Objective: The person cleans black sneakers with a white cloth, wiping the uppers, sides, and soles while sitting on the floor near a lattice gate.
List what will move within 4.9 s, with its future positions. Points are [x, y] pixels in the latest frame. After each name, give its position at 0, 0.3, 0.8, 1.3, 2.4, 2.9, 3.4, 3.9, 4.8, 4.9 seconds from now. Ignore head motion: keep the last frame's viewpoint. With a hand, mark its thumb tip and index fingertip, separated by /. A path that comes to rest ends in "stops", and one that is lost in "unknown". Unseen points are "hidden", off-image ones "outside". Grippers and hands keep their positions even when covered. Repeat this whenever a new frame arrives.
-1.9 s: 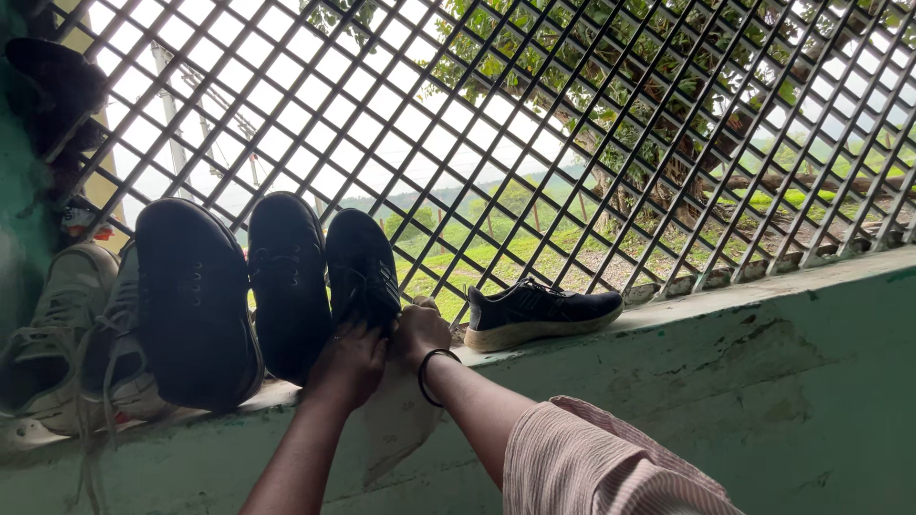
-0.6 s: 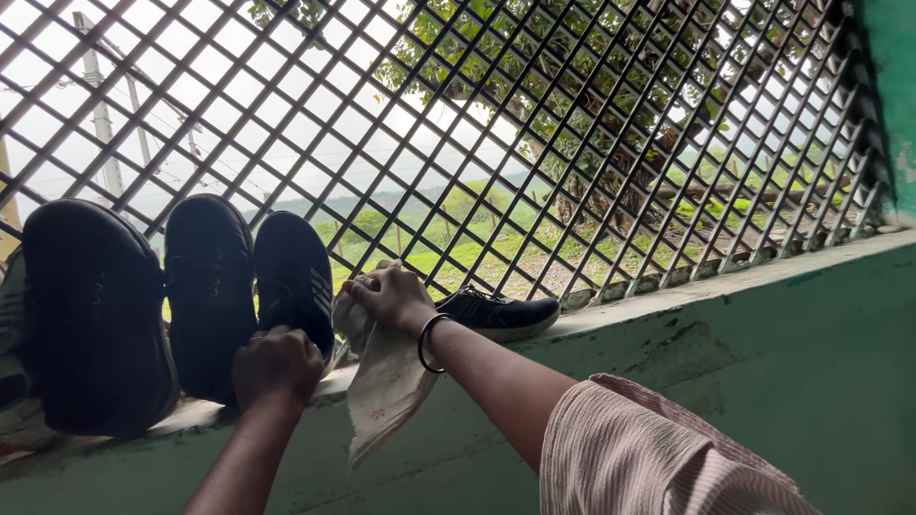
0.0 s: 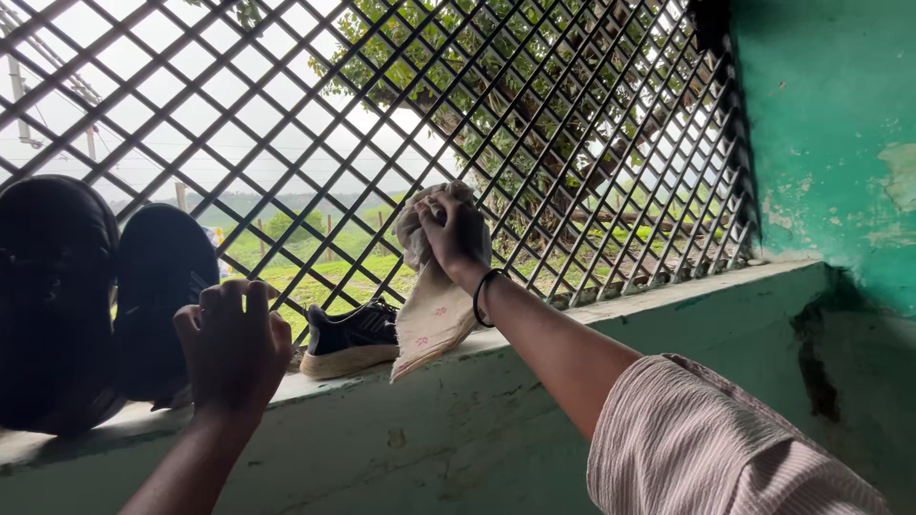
black sneaker with white stripes: [358, 340] [372, 332] [334, 343] [355, 352] [337, 365] [330, 378] [358, 371] [299, 381] [303, 401] [302, 394]
white cloth: [429, 279] [451, 281] [389, 294] [343, 283] [383, 349] [369, 353] [359, 205] [272, 317] [337, 202] [324, 211]
left hand: [272, 315]/[263, 292] [365, 332]/[344, 301] [335, 344]/[337, 335] [335, 339]/[343, 343] [338, 350]/[339, 322] [326, 345]/[326, 340] [331, 339]/[352, 337] [263, 347]/[293, 333] [330, 361]/[326, 369] [324, 352]/[315, 362]
right hand: [419, 205]/[432, 200] [434, 209]/[449, 201] [394, 212]/[409, 210] [337, 264]/[339, 246] [361, 317]/[377, 304] [346, 334]/[352, 316] [362, 217]/[374, 176] [306, 378]/[272, 324] [322, 241]/[345, 199] [313, 254]/[332, 212]

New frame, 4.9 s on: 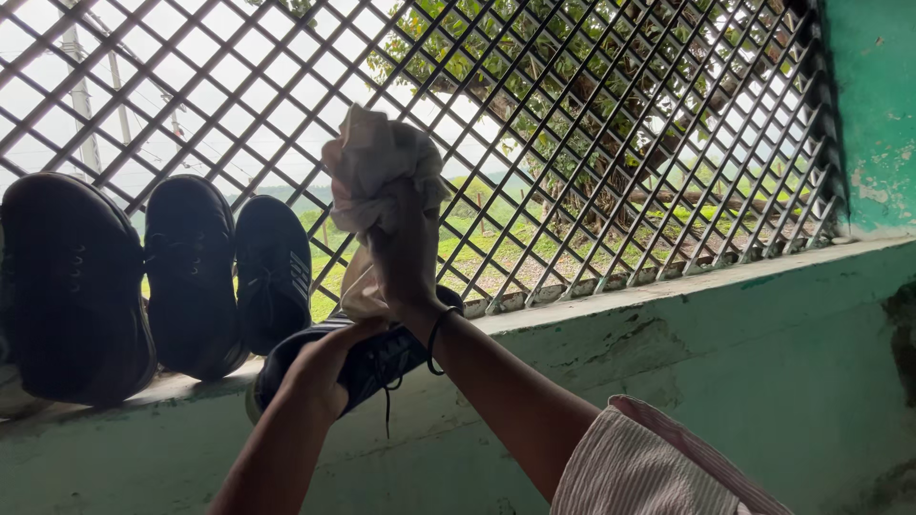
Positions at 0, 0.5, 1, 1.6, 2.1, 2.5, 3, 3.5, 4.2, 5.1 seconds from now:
black sneaker with white stripes: [355, 360] [295, 369] [270, 355] [262, 348] [272, 325] [285, 341] [278, 337] [267, 343] [285, 342] [314, 331]
white cloth: [376, 179] [318, 267] [303, 269] [322, 273] [327, 258] [324, 271] [294, 275] [270, 296] [295, 290] [363, 267]
left hand: [379, 320]/[373, 330] [323, 318]/[325, 330] [312, 329]/[316, 331] [327, 339]/[313, 311] [328, 328]/[318, 305] [310, 318]/[318, 314] [253, 310]/[276, 289] [244, 313]/[275, 285] [243, 317]/[281, 299] [279, 339]/[303, 313]
right hand: [367, 223]/[385, 180] [304, 315]/[301, 263] [312, 320]/[309, 234] [322, 321]/[314, 263] [340, 297]/[341, 247] [342, 299]/[331, 258] [321, 299]/[304, 266] [298, 342]/[291, 291] [326, 324]/[320, 270] [376, 275]/[386, 252]

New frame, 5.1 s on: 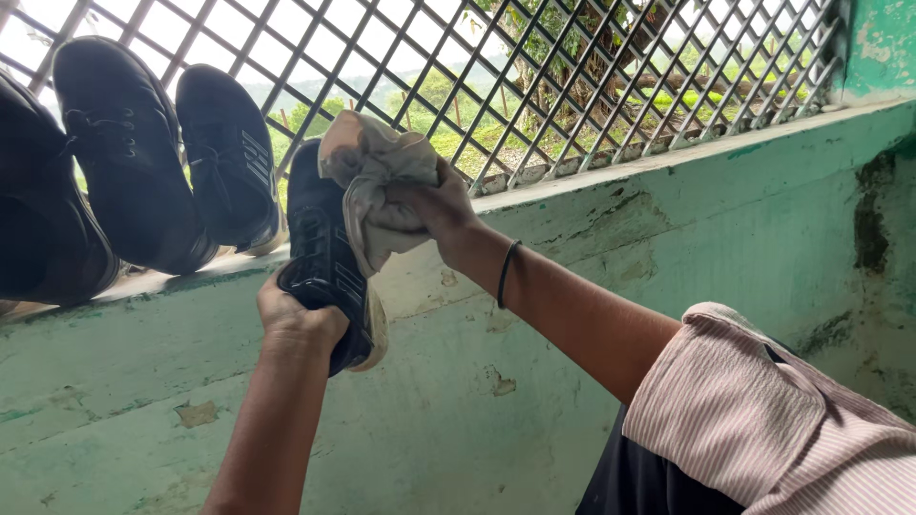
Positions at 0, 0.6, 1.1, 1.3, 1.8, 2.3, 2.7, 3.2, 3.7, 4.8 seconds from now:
black sneaker with white stripes: [326, 255] [296, 226] [291, 243] [312, 251] [309, 257] [330, 273] [300, 262] [318, 280] stops
white cloth: [372, 183] [370, 212] [344, 248] [353, 205] [350, 253] [362, 204] [357, 189] [301, 234] [346, 196] [304, 236]
left hand: [291, 263]/[313, 236] [267, 247]/[293, 216] [267, 259]/[287, 237] [280, 258]/[301, 237] [288, 264]/[306, 243] [331, 245]/[342, 239] [363, 273]/[347, 231] [363, 294]/[331, 253] [358, 289]/[339, 260] [361, 286]/[339, 261]
right hand: [388, 190]/[396, 166] [372, 215]/[370, 200] [349, 288]/[343, 242] [359, 233]/[359, 197] [363, 293]/[370, 244] [369, 250]/[384, 188] [346, 241]/[366, 172] [327, 244]/[309, 207] [349, 219]/[338, 181] [334, 261]/[309, 218]

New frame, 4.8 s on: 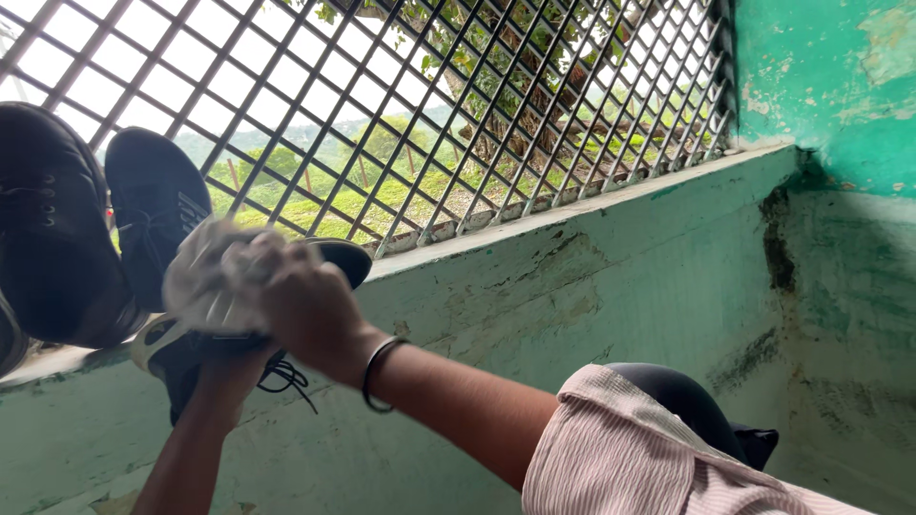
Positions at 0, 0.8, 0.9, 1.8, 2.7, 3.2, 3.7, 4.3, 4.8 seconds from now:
black sneaker with white stripes: [236, 322] [246, 318] [241, 317] [243, 321] [236, 291] [233, 267] [220, 292] [188, 216] [212, 192]
white cloth: [219, 276] [283, 223] [278, 231] [234, 272] [182, 266] [198, 244] [259, 225] [231, 131] [223, 96]
left hand: [291, 325]/[269, 300] [295, 327]/[272, 303] [294, 326]/[270, 301] [291, 327]/[271, 298] [273, 304]/[254, 271] [248, 281]/[232, 268] [248, 249]/[245, 253] [201, 162]/[215, 163] [194, 110]/[225, 98]
right hand: [253, 301]/[225, 257] [300, 258]/[287, 219] [301, 258]/[290, 222] [265, 296]/[244, 257] [230, 303]/[191, 273] [242, 281]/[225, 234] [278, 250]/[259, 203] [225, 167]/[247, 106] [242, 136]/[244, 68]

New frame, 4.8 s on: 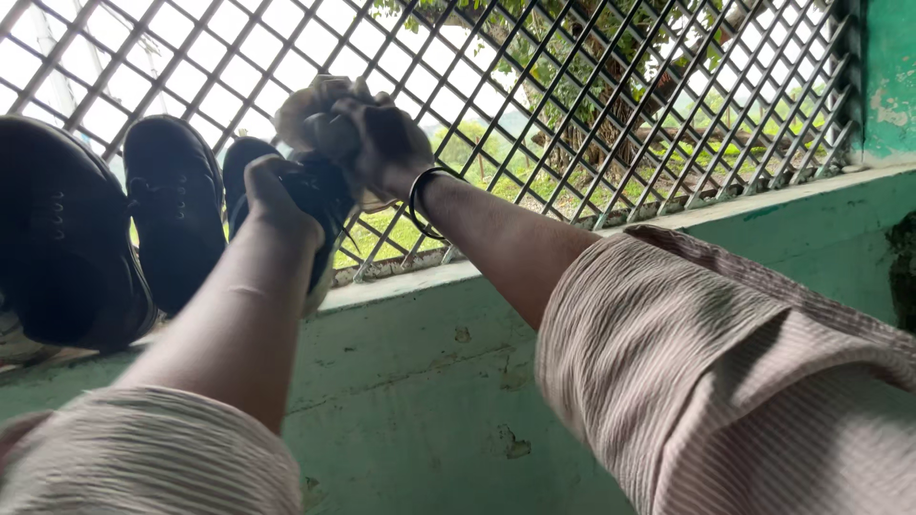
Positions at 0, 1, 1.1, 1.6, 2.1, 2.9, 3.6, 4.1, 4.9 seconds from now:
black sneaker with white stripes: [315, 207] [282, 240] [282, 240] [309, 235] [260, 193] [210, 231] [246, 215] [243, 210] [247, 200]
white cloth: [323, 129] [295, 159] [288, 169] [353, 152] [331, 221] [299, 182] [287, 161] [327, 170] [320, 160]
left hand: [299, 142]/[323, 129] [257, 203]/[280, 195] [255, 203]/[281, 193] [270, 218]/[291, 203] [236, 188]/[265, 168] [272, 197]/[284, 200] [330, 215]/[308, 192] [324, 199]/[318, 192] [318, 211]/[309, 207]
right hand: [339, 160]/[339, 103] [299, 197]/[320, 134] [302, 213]/[312, 155] [361, 153]/[374, 122] [333, 218]/[330, 228] [293, 198]/[270, 144] [262, 154]/[253, 100] [336, 170]/[336, 126] [313, 152]/[315, 107]

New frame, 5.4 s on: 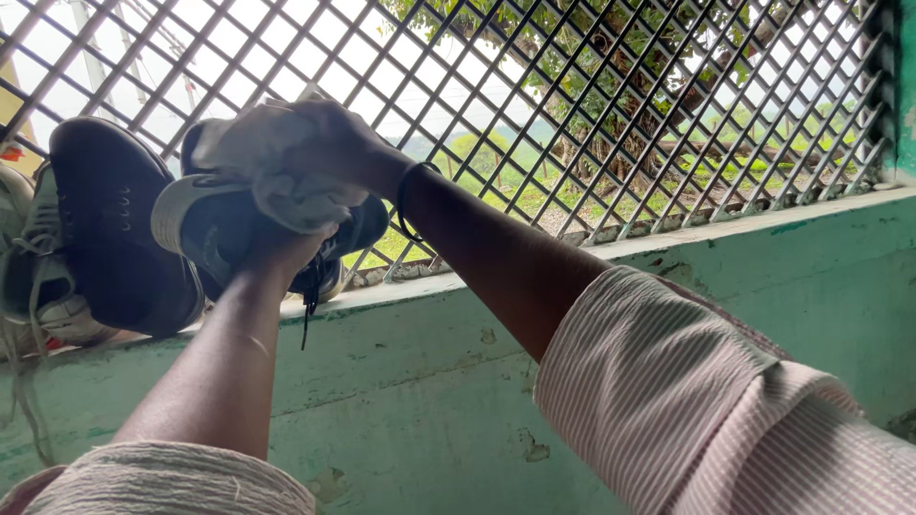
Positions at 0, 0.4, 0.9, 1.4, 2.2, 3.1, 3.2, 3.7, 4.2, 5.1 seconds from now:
black sneaker with white stripes: [258, 222] [321, 224] [326, 232] [348, 233] [358, 213] [327, 220] [329, 209] [313, 211] [326, 201] [312, 217]
white cloth: [279, 164] [379, 146] [371, 157] [404, 159] [416, 139] [328, 184] [370, 158] [318, 179] [321, 206] [329, 186]
left hand: [346, 215]/[327, 190] [369, 201]/[369, 213] [321, 185]/[332, 200] [337, 195]/[321, 232] [394, 274]/[315, 179] [334, 277]/[284, 202] [335, 279]/[288, 197] [338, 264]/[282, 215] [344, 249]/[286, 217] [332, 270]/[270, 205]
right hand: [273, 165]/[273, 120] [381, 153]/[380, 111] [339, 160]/[324, 125] [376, 157]/[427, 135] [408, 147]/[453, 125] [337, 195]/[320, 142] [351, 177]/[366, 104] [324, 188]/[304, 144] [325, 216]/[315, 150] [332, 195]/[288, 159]

